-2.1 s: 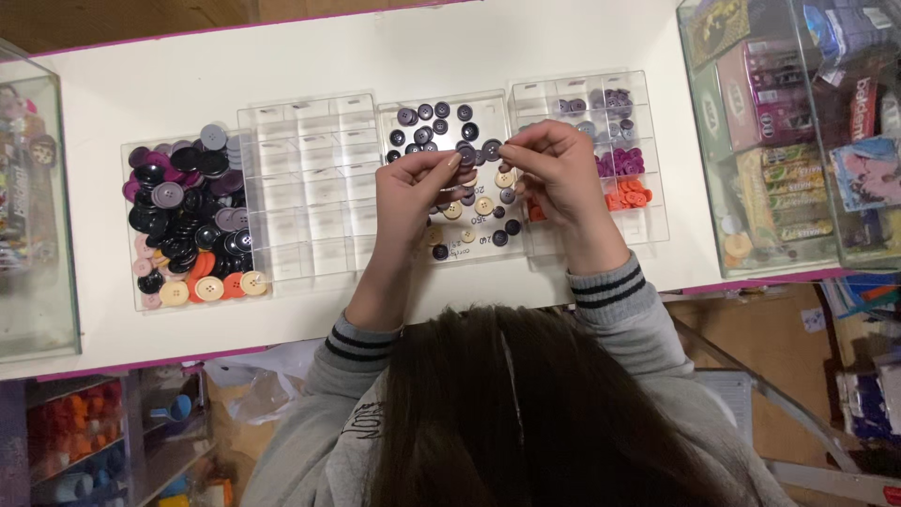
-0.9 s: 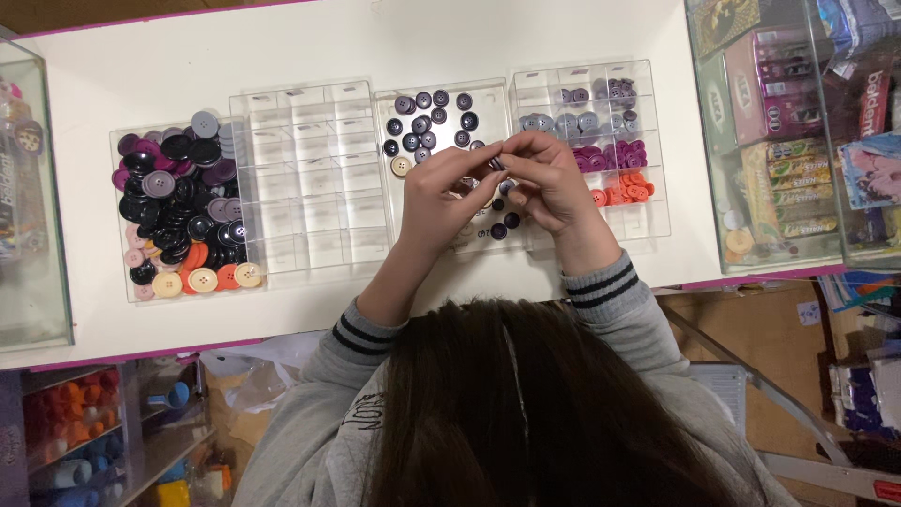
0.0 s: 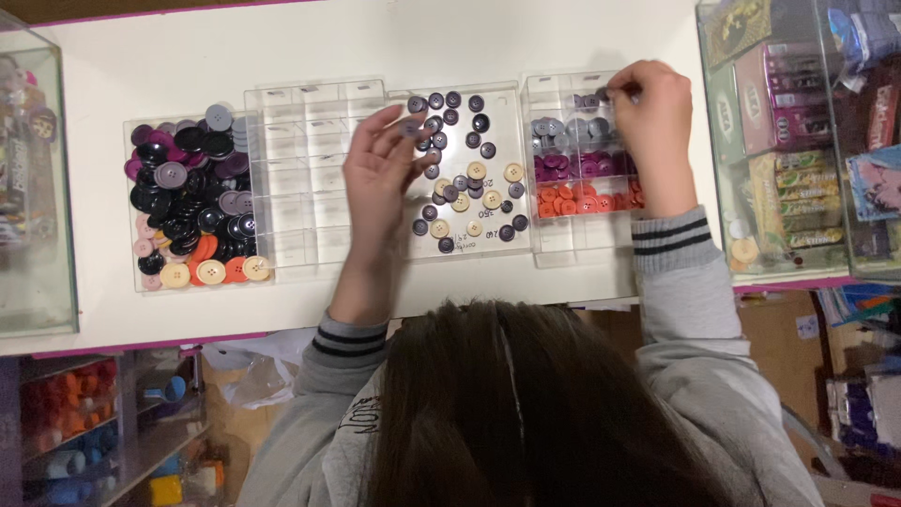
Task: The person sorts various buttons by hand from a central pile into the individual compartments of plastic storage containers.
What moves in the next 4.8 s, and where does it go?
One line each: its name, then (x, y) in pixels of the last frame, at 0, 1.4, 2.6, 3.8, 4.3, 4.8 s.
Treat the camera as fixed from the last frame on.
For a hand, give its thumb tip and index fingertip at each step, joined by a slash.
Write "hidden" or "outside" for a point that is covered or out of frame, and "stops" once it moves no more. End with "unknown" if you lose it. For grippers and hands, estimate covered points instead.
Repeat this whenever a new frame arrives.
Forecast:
dark purple button: (411, 128) (461, 158) (492, 167) hidden hidden hidden
dark purple button: hidden (481, 152) (497, 165) hidden hidden hidden
left hand: (415, 135)/(403, 113) (449, 161)/(456, 147) (494, 180)/(488, 156) (614, 267)/(618, 265) (615, 273)/(619, 275) (630, 352)/(632, 351)
right hand: (617, 91)/(611, 89) (486, 148)/(501, 141) (496, 167)/(518, 165) unknown

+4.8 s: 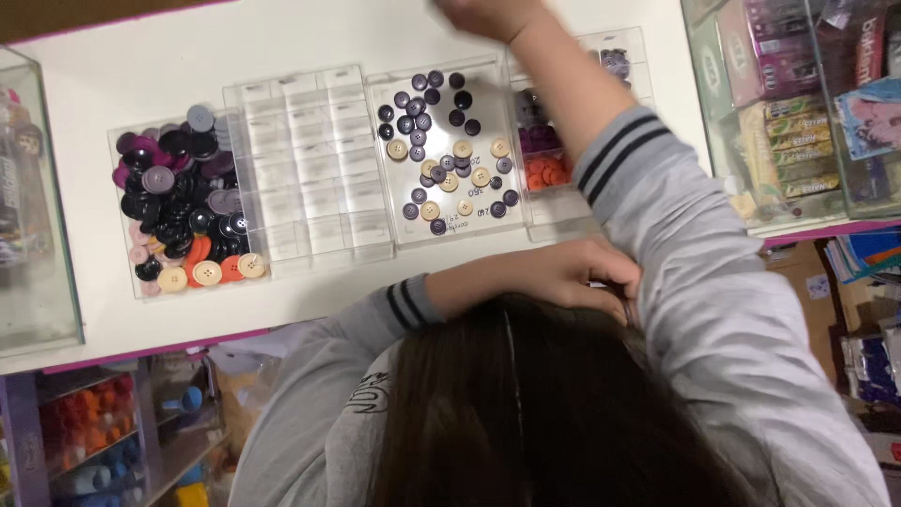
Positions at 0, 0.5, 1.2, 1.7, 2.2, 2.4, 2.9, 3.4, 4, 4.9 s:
dark purple button: hidden (410, 144) (438, 142) (448, 143) hidden hidden hidden hidden hidden hidden
dark purple button: hidden hidden (461, 133) (465, 136) (491, 132) (496, 136) (480, 154) (481, 147) (483, 143) (503, 147)
dark purple button: (438, 227) (438, 227) (438, 227) (438, 227) (438, 227) (441, 214) (451, 182) (460, 148) (466, 147) (498, 144)
left hand: (630, 320)/(632, 319) (420, 146)/(411, 116) (433, 145)/(442, 123) (439, 140)/(439, 130) (459, 189)/(458, 171) (449, 231)/(454, 216) (463, 203)/(460, 197) (456, 153)/(454, 137) (459, 148)/(459, 132) (495, 155)/(489, 143)
right hand: (430, 28)/(425, 27) (447, 186)/(439, 171) (458, 141)/(464, 134) (474, 141)/(480, 125) (498, 133)/(506, 126) (502, 135)/(509, 128) (488, 154)/(493, 145) (489, 148)/(495, 139) (491, 142)/(498, 135) (502, 151)/(510, 144)

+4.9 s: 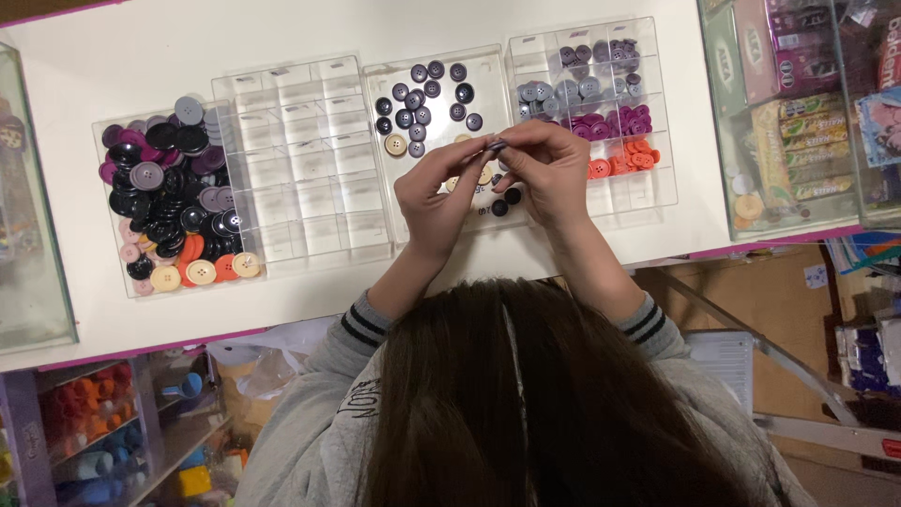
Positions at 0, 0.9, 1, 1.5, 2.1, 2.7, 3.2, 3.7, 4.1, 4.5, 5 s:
dark purple button: (493, 146) (378, 126) (370, 128) (379, 134) (399, 140) (426, 143) (442, 141) (450, 141) (450, 143) (461, 148) (463, 156)
dark purple button: (503, 164) (503, 164) (503, 164) hidden hidden hidden (464, 137) (469, 136) (470, 140) (466, 146) (467, 154)
left hand: (490, 153)/(483, 141) (364, 124)/(359, 109) (353, 126)/(348, 114) (377, 141)/(370, 130) (398, 141)/(390, 131) (424, 147)/(420, 129) (433, 148)/(437, 127) (447, 154)/(445, 122) (446, 151)/(446, 123) (455, 158)/(450, 120) (463, 165)/(460, 133)
right hand: (498, 146)/(506, 139) (513, 118)/(512, 113) (503, 149)/(501, 144) (517, 156)/(507, 150) (518, 161)/(508, 154) (512, 167)/(510, 157) (459, 149)/(462, 138) (470, 146)/(478, 121) (471, 150)/(501, 90) (466, 158)/(495, 99) (467, 162)/(489, 114)

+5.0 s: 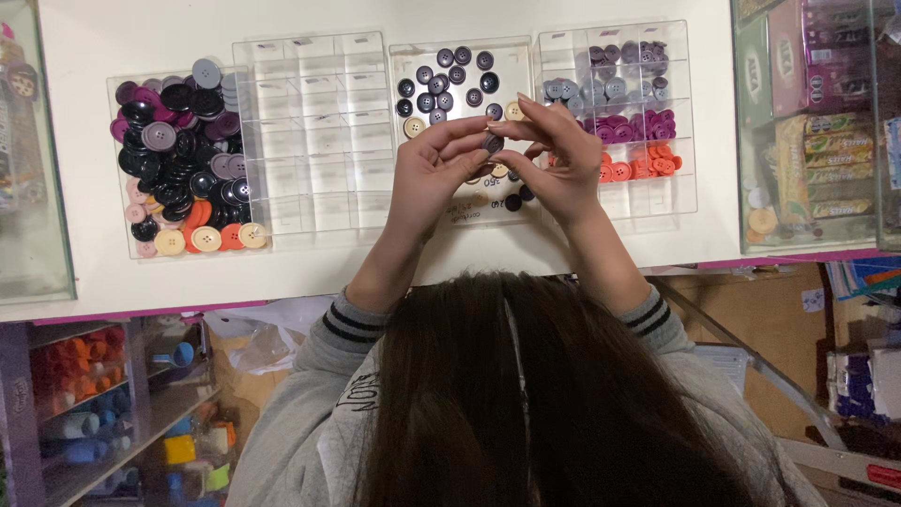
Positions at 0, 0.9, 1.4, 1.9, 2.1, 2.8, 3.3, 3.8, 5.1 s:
dark purple button: (491, 144) (450, 121) (431, 115) (452, 124) (472, 131) (518, 135) (490, 129) (372, 128) (402, 138)
dark purple button: (496, 142) (604, 70) hidden hidden hidden hidden hidden hidden hidden
dark purple button: hidden hidden hidden (481, 129) (489, 125) (525, 133) (625, 54) hidden hidden
dark purple button: hidden hidden hidden hidden hidden hidden hidden (429, 180) (432, 150)
left hand: (489, 153)/(489, 120) (450, 132)/(453, 100) (429, 120)/(432, 92) (446, 131)/(454, 103) (464, 136)/(472, 113) (512, 144)/(517, 120) (487, 132)/(489, 117) (367, 131)/(349, 130) (406, 145)/(401, 120)
right hand: (493, 151)/(523, 102) (608, 62)/(615, 52) (492, 142)/(488, 142) (483, 123)/(494, 113) (497, 121)/(509, 112) (523, 136)/(540, 127) (628, 60)/(634, 55) (506, 82)/(508, 63) (439, 156)/(438, 136)

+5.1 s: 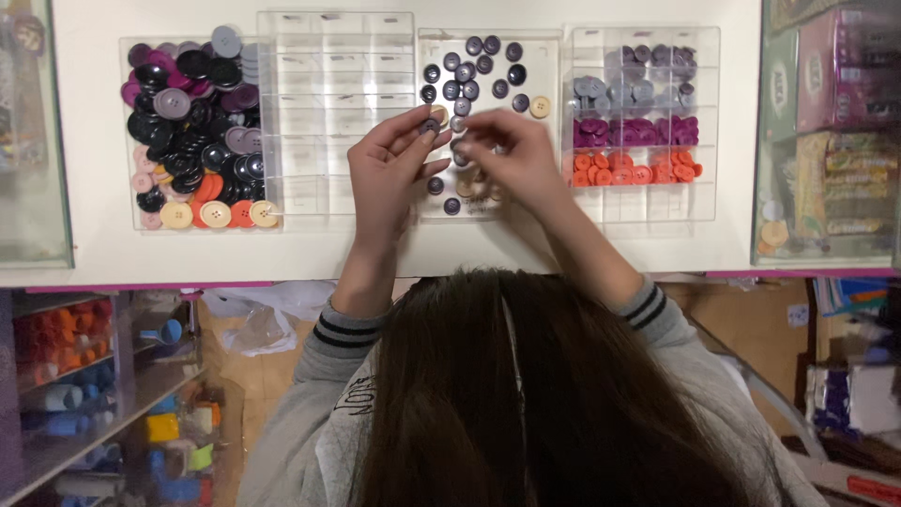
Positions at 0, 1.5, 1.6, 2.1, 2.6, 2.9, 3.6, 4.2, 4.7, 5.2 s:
dark purple button: (429, 127) (550, 145) (552, 144) (544, 134) (433, 117) (403, 129) (428, 136) (537, 129) (570, 139) (566, 133)
dark purple button: (459, 141) (555, 143) (557, 142) (675, 64) hidden hidden hidden hidden hidden hidden
dark purple button: (460, 159) (460, 159) (460, 159) (460, 159) (460, 159) (462, 154) (466, 143) (563, 130) (582, 138) (667, 99)
left hand: (434, 134)/(430, 108) (554, 156)/(553, 124) (556, 154)/(555, 125) (539, 137)/(546, 119) (430, 119)/(430, 105) (401, 130)/(399, 115) (425, 135)/(422, 121) (527, 124)/(532, 109) (562, 141)/(566, 118) (558, 134)/(562, 118)
right hand: (463, 148)/(464, 127) (550, 141)/(557, 130) (551, 142)/(559, 132) (661, 63)/(669, 63) (516, 123)/(511, 111) (452, 173)/(444, 162) (462, 148)/(463, 142) (552, 140)/(589, 97) (570, 148)/(622, 91) (645, 93)/(659, 79)

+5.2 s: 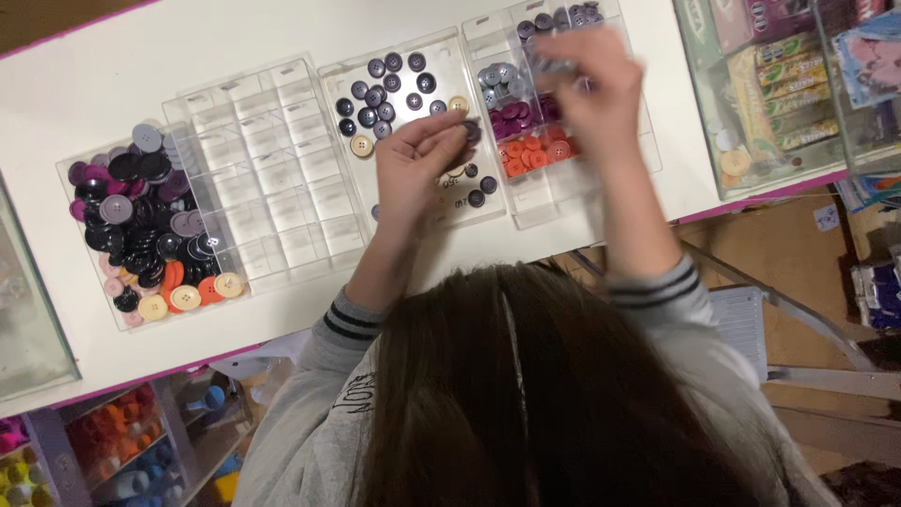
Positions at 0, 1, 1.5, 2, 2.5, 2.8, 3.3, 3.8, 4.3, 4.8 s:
dark purple button: (470, 130) (338, 149) (391, 146) (420, 143) (449, 136) (420, 129) (358, 138) (342, 156) (349, 156) (402, 144)
dark purple button: hidden hidden (421, 132) (427, 140) (471, 120) (542, 19) hidden hidden hidden hidden
dark purple button: (405, 153) (405, 153) (405, 153) (405, 153) (405, 153) (405, 153) (405, 153) (405, 153) (411, 140) (419, 122)
left hand: (461, 134)/(462, 116) (334, 154)/(328, 139) (382, 148)/(381, 136) (407, 148)/(413, 129) (441, 139)/(441, 123) (414, 133)/(412, 118) (352, 142)/(350, 130) (335, 159)/(336, 146) (343, 159)/(341, 148) (393, 146)/(391, 135)
right hand: (537, 65)/(540, 50) (428, 165)/(423, 156) (421, 144)/(423, 119) (431, 148)/(442, 86) (474, 120)/(484, 85) (531, 37)/(538, 4) (442, 114)/(425, 108) (452, 108)/(432, 106) (414, 160)/(404, 143) (418, 136)/(417, 111)

